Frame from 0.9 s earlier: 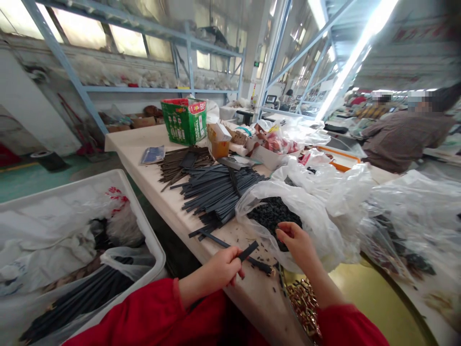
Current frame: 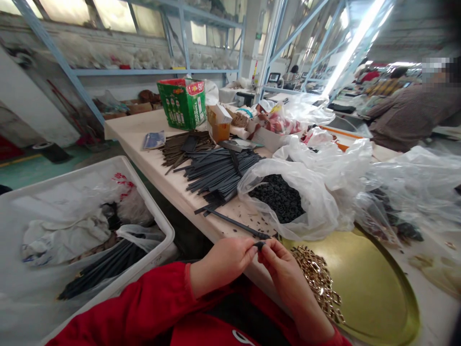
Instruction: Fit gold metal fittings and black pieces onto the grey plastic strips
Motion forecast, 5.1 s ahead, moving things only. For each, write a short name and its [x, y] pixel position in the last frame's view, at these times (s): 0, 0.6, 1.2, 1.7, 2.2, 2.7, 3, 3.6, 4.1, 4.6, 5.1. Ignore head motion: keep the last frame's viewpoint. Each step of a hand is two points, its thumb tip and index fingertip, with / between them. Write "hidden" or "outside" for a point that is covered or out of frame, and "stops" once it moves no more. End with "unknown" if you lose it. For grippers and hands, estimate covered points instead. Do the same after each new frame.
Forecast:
long dark grey strip: [255, 245] [261, 260] [268, 285] [263, 280] [267, 275] [262, 256] [259, 242] [264, 263] [252, 259] [249, 258] [259, 264]
small black loop piece: [260, 246] [264, 260] [271, 286] [266, 279] hidden hidden hidden hidden hidden hidden hidden
gold metal buckle: hidden hidden hidden hidden hidden hidden [271, 248] [268, 255] [260, 263] [259, 262] [268, 263]
left hand: [256, 250]/[253, 258] [261, 265]/[258, 275] [268, 291]/[260, 301] [260, 281]/[255, 293] [267, 278]/[271, 265] [260, 259]/[262, 266] [268, 246]/[268, 246] [263, 267]/[265, 266] [258, 267]/[254, 265] [254, 265]/[251, 268] [254, 264]/[251, 277]
right hand: [264, 246]/[264, 250] [263, 263]/[263, 261] [270, 287]/[270, 291] [270, 280]/[268, 279] [284, 268]/[276, 268] [289, 249]/[292, 255] [274, 246]/[267, 251] [262, 263]/[258, 245] [257, 267]/[247, 267] [254, 269]/[253, 251] [270, 264]/[269, 255]

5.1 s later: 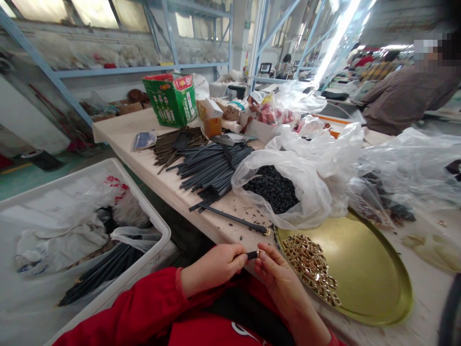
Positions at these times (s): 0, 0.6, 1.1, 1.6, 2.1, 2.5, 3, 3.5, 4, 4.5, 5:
long dark grey strip: [251, 256] [248, 260] [245, 257] [246, 264] [242, 261] [244, 266] [247, 262] [248, 267] [250, 268] [250, 269] [252, 256]
gold metal buckle: [259, 254] [255, 257] [253, 253] [257, 257] [246, 258] [251, 260] [245, 267] [245, 270] [244, 271] [243, 267] hidden
left hand: [245, 256]/[242, 269] [247, 265]/[245, 274] [247, 262]/[247, 271] [245, 272]/[246, 278] [244, 266]/[243, 276] [243, 272]/[241, 281] [244, 265]/[240, 278] [245, 270]/[240, 283] [244, 273]/[241, 286] [244, 272]/[240, 281] [252, 260]/[252, 250]
right hand: [261, 255]/[261, 246] [258, 256]/[258, 251] [254, 252]/[256, 251] [258, 257]/[258, 255] [249, 259]/[249, 259] [256, 257]/[259, 265] [254, 258]/[253, 264] [248, 268]/[247, 273] [248, 272]/[247, 274] [246, 272]/[248, 275] [251, 256]/[249, 268]

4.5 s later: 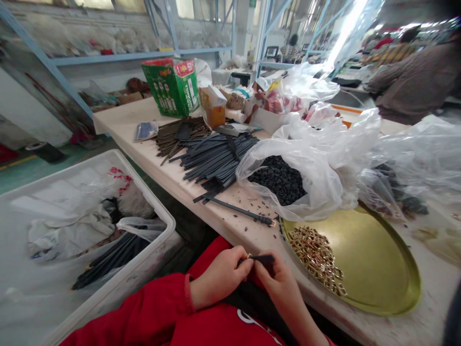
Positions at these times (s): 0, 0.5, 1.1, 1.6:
long dark grey strip: [257, 259] [260, 245] [253, 216] [257, 216]
left hand: [251, 261]/[248, 270] [260, 249]/[260, 239] [251, 218]/[250, 223] [260, 220]/[260, 225]
right hand: [254, 261]/[256, 264] [259, 246]/[257, 257] [279, 187]/[275, 186] [269, 221]/[271, 223]

